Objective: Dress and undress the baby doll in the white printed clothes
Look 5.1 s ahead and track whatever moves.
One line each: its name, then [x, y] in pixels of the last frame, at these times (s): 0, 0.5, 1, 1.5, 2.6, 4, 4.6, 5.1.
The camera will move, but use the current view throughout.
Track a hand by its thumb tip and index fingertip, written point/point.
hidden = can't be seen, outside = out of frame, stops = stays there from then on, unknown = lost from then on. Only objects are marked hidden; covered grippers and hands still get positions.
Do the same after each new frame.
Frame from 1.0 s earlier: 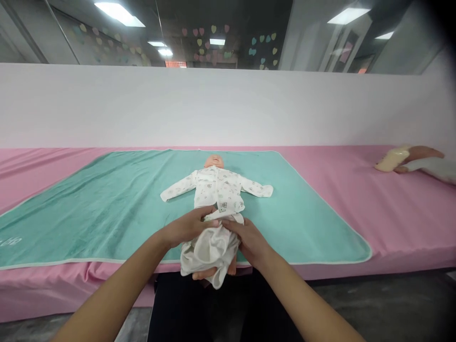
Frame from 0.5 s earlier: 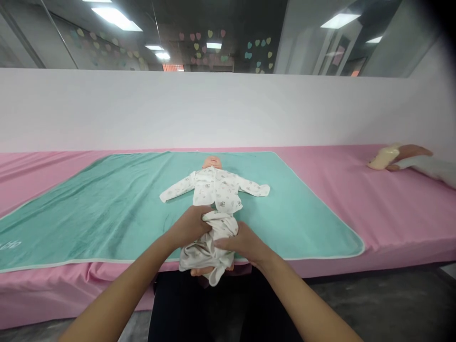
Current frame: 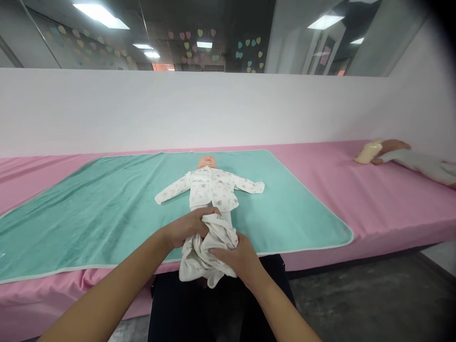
white printed baby pants: [208, 250] [214, 257] [212, 255] [210, 253] [210, 261] [209, 257] [209, 240] [206, 233]
left hand: [211, 235]/[217, 225] [233, 241]/[230, 232] [220, 232]/[226, 226] [223, 236]/[224, 233] [219, 243]/[220, 238] [215, 232]/[216, 225] [215, 195]/[215, 198] [199, 202]/[199, 205]
right hand: [214, 252]/[213, 236] [236, 233]/[240, 235] [220, 243]/[219, 228] [230, 230]/[222, 221] [224, 240]/[225, 238] [236, 231]/[237, 222] [221, 207]/[227, 211] [232, 202]/[225, 202]

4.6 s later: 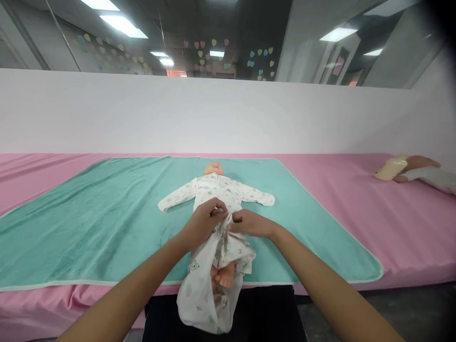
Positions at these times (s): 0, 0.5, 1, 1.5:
white printed baby pants: [214, 266] [210, 255] [212, 252] [213, 250]
left hand: [223, 212]/[223, 215] [204, 217]/[204, 220] [203, 212]/[206, 205] [213, 213]/[218, 203]
right hand: [229, 225]/[235, 229] [241, 220]/[233, 219] [234, 217]/[239, 219] [233, 217]/[218, 202]

